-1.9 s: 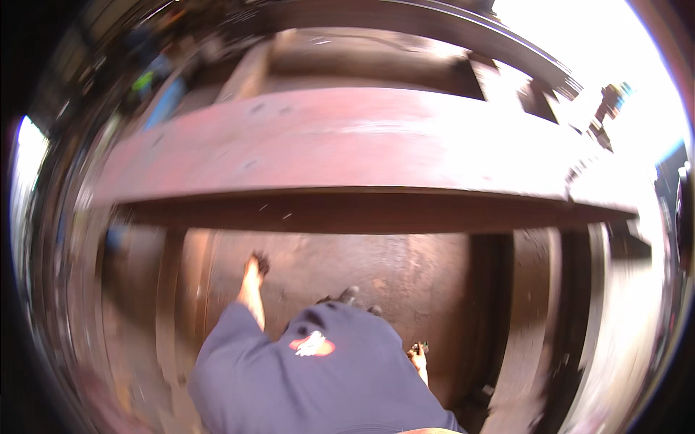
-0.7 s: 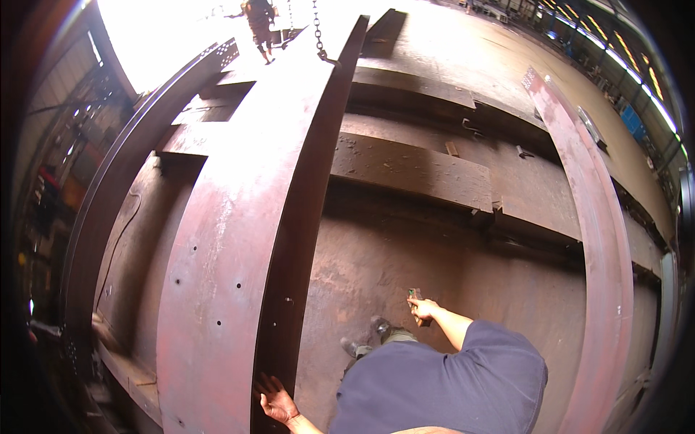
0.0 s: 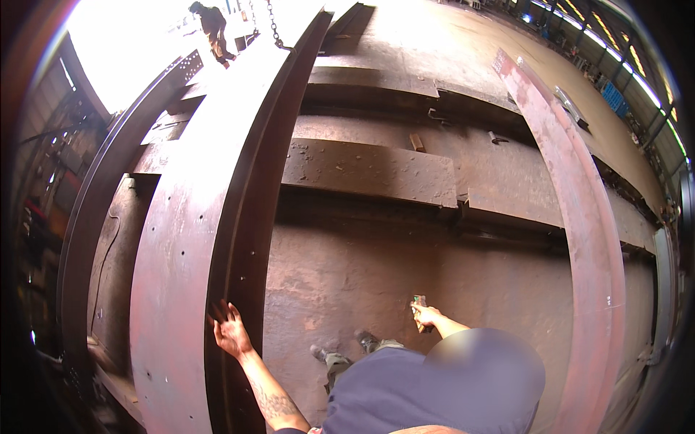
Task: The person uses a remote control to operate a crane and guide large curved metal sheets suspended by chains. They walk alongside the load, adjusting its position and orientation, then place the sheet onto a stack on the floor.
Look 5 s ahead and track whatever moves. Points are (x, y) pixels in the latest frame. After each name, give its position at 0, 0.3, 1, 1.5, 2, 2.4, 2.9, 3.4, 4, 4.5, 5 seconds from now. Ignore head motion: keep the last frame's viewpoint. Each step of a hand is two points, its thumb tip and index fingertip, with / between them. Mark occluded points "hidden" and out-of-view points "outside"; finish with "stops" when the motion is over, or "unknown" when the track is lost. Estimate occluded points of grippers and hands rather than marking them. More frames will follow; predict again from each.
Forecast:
long reddish steel beam with bolt holes: (206, 174) (191, 198) (191, 251) (171, 342) (167, 367) (169, 374) (167, 390) (174, 428) outside outside (145, 421)
yellow crane remote control: (420, 311) (441, 330) (398, 334) (392, 340) (412, 376) (406, 425) outside outside outside outside outside
left hand: (215, 324)/(204, 310) (210, 318)/(207, 303) outside unknown
right hand: (416, 319)/(413, 304) (434, 338)/(433, 323) (394, 342)/(385, 324) (391, 349)/(377, 328) (412, 387)/(401, 367) outside/(398, 414) outside outside outside outside outside

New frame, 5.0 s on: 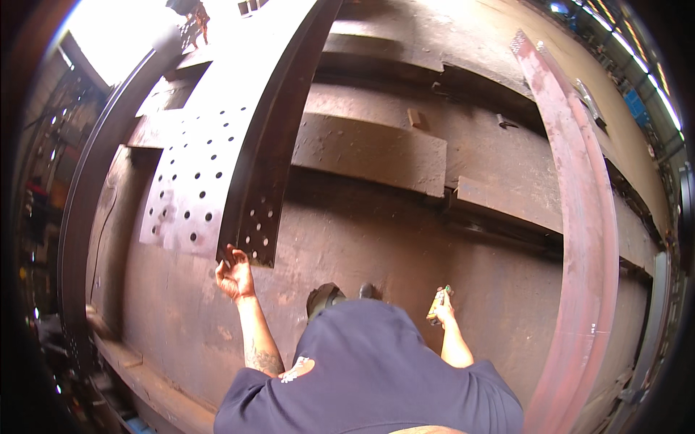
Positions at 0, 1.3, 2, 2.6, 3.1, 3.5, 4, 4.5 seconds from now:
long reddish steel beam with bolt holes: (233, 92) outside outside outside outside outside outside outside
yellow crane remote control: (439, 305) (480, 281) (535, 136) (528, 56) (479, 21) outside outside outside
left hand: (220, 264)/(219, 253) (251, 178)/(241, 167) (240, 133)/(220, 125) (247, 58)/(240, 51) (264, 26)/(249, 17) (274, 17)/(243, 23) (270, 7)/(287, 22) outside/(297, 6)
right hand: (437, 307)/(445, 290) (478, 289)/(481, 266) (542, 149)/(549, 148) (531, 57)/(542, 68) (477, 17)/(490, 29) outside outside outside

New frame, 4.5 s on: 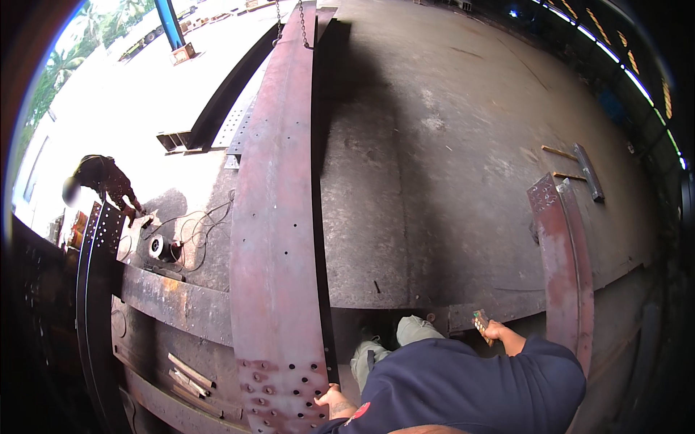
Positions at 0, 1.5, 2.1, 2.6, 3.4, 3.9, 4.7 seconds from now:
long reddish steel beam with bolt holes: (275, 195) (297, 127) (289, 123) (285, 112) (297, 107) (296, 101) (305, 95)
yellow crane remote control: (483, 327) (462, 241) (426, 211) (431, 189) (401, 168) (393, 167) (389, 157)
left hand: (309, 398)/(317, 395) (301, 291)/(313, 286) (293, 266)/(305, 264) (285, 248)/(297, 246) (308, 195)/(315, 196) (305, 184)/(310, 184) (303, 179)/(309, 179)
right hand: (480, 337)/(490, 327) (461, 248)/(468, 239) (426, 217)/(431, 212) (431, 192)/(435, 189) (401, 171)/(404, 168) (393, 172)/(398, 167) (389, 161)/(393, 158)

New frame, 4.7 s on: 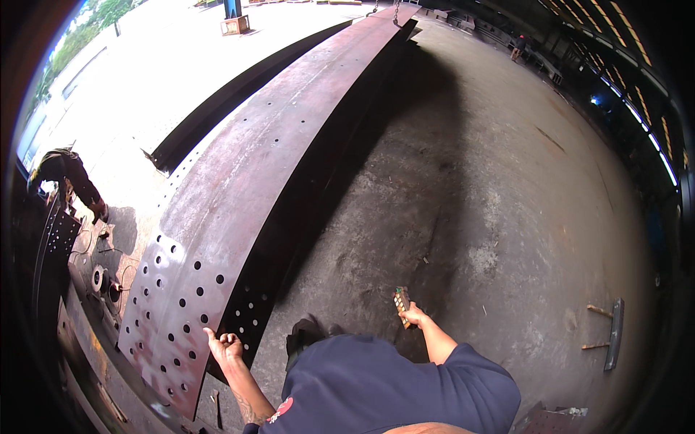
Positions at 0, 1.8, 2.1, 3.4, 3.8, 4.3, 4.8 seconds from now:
long reddish steel beam with bolt holes: (261, 152) (254, 192) (274, 162) (283, 148) (264, 161) (248, 241) (310, 114)
yellow crane remote control: (403, 306) (369, 295) (376, 297) (403, 324) (411, 319) (414, 344) (443, 304)
left hand: (199, 328)/(212, 330) (230, 317)/(238, 324) (224, 311)/(231, 316) (212, 299)/(217, 302) (208, 302)/(212, 304) (214, 368)/(216, 367) (199, 353)/(207, 339)
right hand: (398, 314)/(409, 307) (364, 292)/(377, 289) (370, 294)/(383, 292) (398, 317)/(407, 317) (404, 312)/(410, 310) (409, 351)/(409, 337) (436, 312)/(440, 295)

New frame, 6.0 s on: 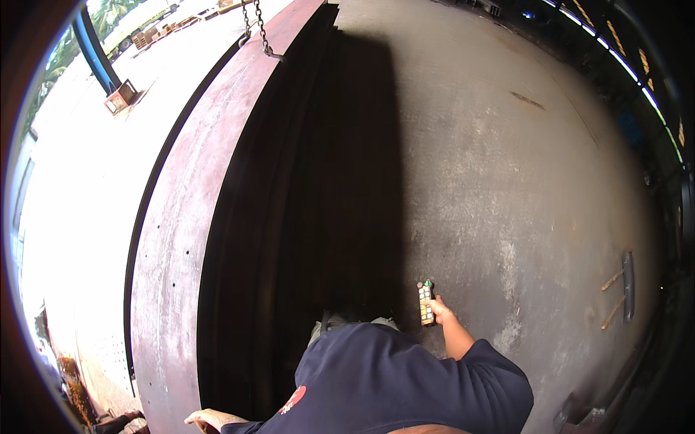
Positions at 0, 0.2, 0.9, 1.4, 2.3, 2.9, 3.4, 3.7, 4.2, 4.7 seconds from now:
long reddish steel beam with bolt holes: (195, 174) (188, 176) (187, 195) (197, 204) (229, 162) (256, 88) stops
yellow crane remote control: (426, 303) (419, 273) (430, 159) (384, 117) (372, 110) (309, 59) (295, 50) (256, 45) (234, 51) (233, 54)
lifting chain with hook: (262, 30) (262, 30) (262, 30) (262, 30) (262, 30) (275, 23) stops
lifting chain with hook: (245, 22) (245, 22) (245, 22) (245, 22) (245, 22) (245, 22) (245, 22) (245, 22) (230, 44) (229, 44)
left hand: (177, 414)/(187, 424) (169, 346)/(169, 351) (188, 250)/(200, 260) (197, 250)/(205, 253) (220, 202)/(227, 210) (245, 42)/(234, 51) (239, 50)/(239, 54) stops
right hand: (422, 302)/(428, 297) (415, 269)/(421, 268) (425, 153)/(427, 160) (382, 112)/(386, 118) (368, 104)/(373, 107) (306, 52)/(305, 57) (288, 47)/(287, 51) (255, 40)/(253, 41) (230, 47)/(225, 50) (229, 50)/(225, 53)

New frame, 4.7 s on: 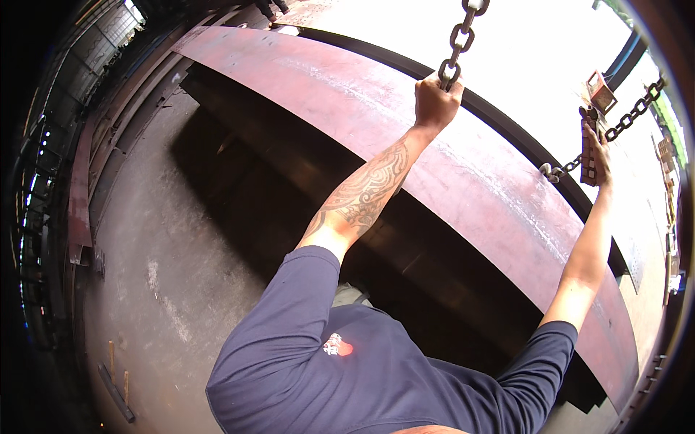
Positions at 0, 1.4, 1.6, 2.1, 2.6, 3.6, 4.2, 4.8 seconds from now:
yellow crane remote control: (589, 146) (575, 137) (570, 131) (561, 125) (573, 142) (566, 134) (530, 90) (490, 169)
lifting chain with hook: (444, 85) (415, 98) (412, 99) (410, 102) (437, 98) (435, 101) (429, 124) (421, 175)
lifting chain with hook: (610, 135) (598, 117) (594, 112) (581, 106) (597, 132) (588, 118) (555, 78) (521, 131)
left hand: (459, 76)/(457, 88) (434, 77)/(423, 88) (430, 78)/(421, 91) (429, 78)/(419, 97) (450, 86)/(441, 107) (443, 95)/(432, 111) (433, 135)/(425, 144) (432, 185)/(420, 196)
right hand: (590, 129)/(594, 129) (569, 124)/(579, 132) (566, 119)/(573, 126) (561, 119)/(570, 123) (572, 125)/(576, 128) (561, 115)/(567, 116) (530, 76)/(524, 80) (489, 173)/(486, 138)

